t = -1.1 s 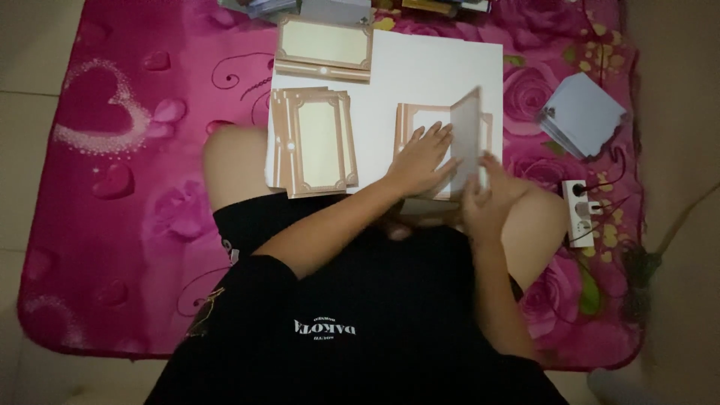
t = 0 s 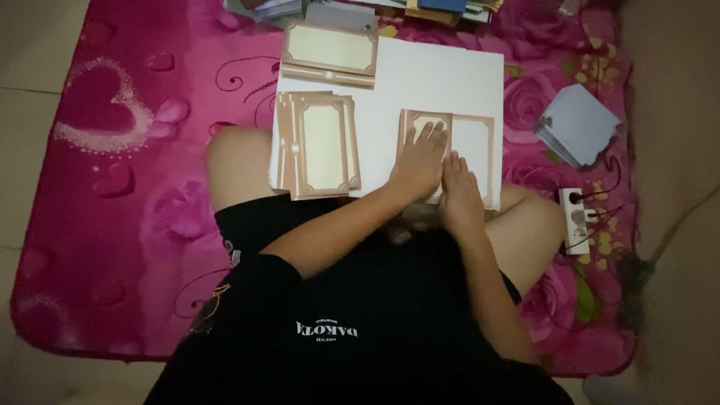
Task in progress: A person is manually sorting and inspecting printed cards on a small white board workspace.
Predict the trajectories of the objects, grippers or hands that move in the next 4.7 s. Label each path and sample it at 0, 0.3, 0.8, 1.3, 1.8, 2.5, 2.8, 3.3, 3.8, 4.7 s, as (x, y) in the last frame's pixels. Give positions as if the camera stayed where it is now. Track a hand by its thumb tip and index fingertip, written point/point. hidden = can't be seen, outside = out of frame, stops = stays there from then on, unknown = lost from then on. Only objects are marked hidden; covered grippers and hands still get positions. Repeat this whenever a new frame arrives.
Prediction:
left hand: (439, 161)/(446, 134) (439, 155)/(444, 128) (437, 149)/(440, 120) (440, 142)/(446, 115) (440, 138)/(440, 110) (437, 142)/(439, 111) (436, 140)/(438, 112) (437, 141)/(439, 110) (437, 140)/(440, 110) (445, 138)/(449, 114)
right hand: (448, 189)/(448, 155) (451, 167)/(446, 136) (453, 146)/(452, 118) (449, 155)/(452, 128) (449, 161)/(445, 134) (448, 152)/(453, 125) (450, 163)/(451, 137) (449, 149)/(450, 120) (451, 146)/(453, 117) (449, 171)/(451, 144)

